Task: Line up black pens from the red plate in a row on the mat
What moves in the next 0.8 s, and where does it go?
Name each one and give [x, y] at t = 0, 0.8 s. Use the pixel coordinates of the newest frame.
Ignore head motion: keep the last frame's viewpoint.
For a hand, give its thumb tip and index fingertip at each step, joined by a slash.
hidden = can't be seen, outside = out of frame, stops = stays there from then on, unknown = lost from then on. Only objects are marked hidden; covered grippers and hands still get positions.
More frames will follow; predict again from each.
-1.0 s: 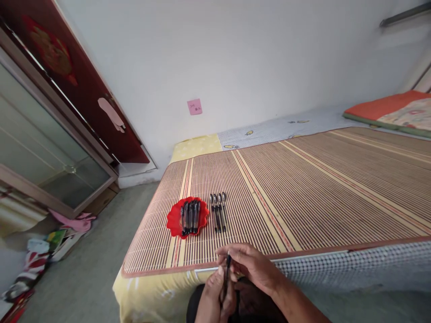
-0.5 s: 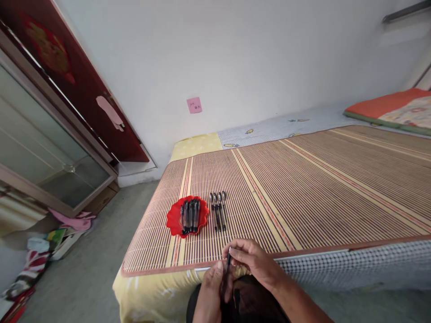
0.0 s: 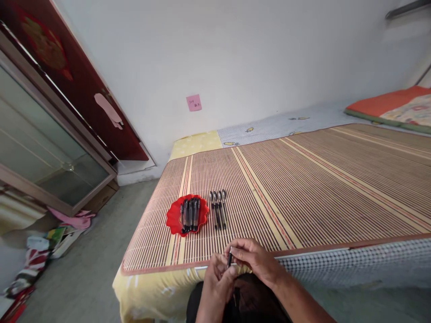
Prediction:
black pen: [230, 262] [255, 230]
left hand: [233, 263]/[230, 270] [232, 275]/[237, 291]
right hand: [229, 251]/[225, 255] [258, 217]/[252, 218]

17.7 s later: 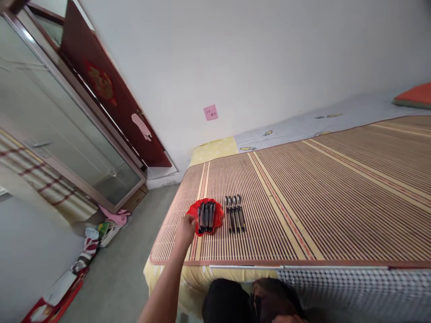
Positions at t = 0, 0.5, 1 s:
black pen: [200, 217] [200, 217] [221, 245]
left hand: [197, 219]/[196, 223] [202, 211]/[199, 215] [223, 247]/[222, 254]

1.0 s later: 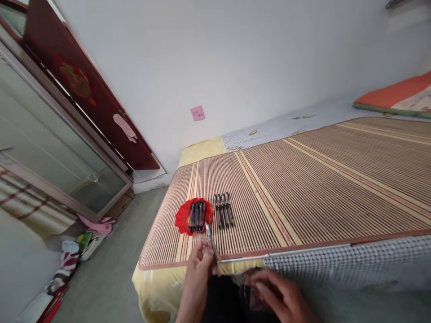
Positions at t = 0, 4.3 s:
right hand: [254, 274]/[248, 277] [237, 223]/[235, 226]

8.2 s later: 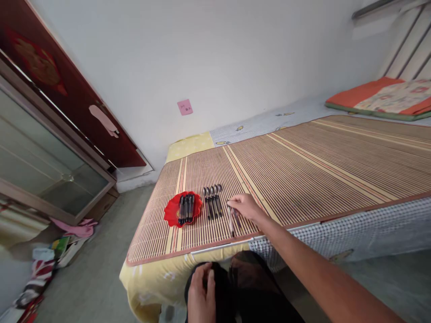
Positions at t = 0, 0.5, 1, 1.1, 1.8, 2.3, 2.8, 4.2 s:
black pen: [235, 215] [224, 199] stops
left hand: [217, 268]/[215, 263] [206, 273]/[212, 269] stops
right hand: [225, 203]/[228, 208] [221, 194]/[224, 198] unknown

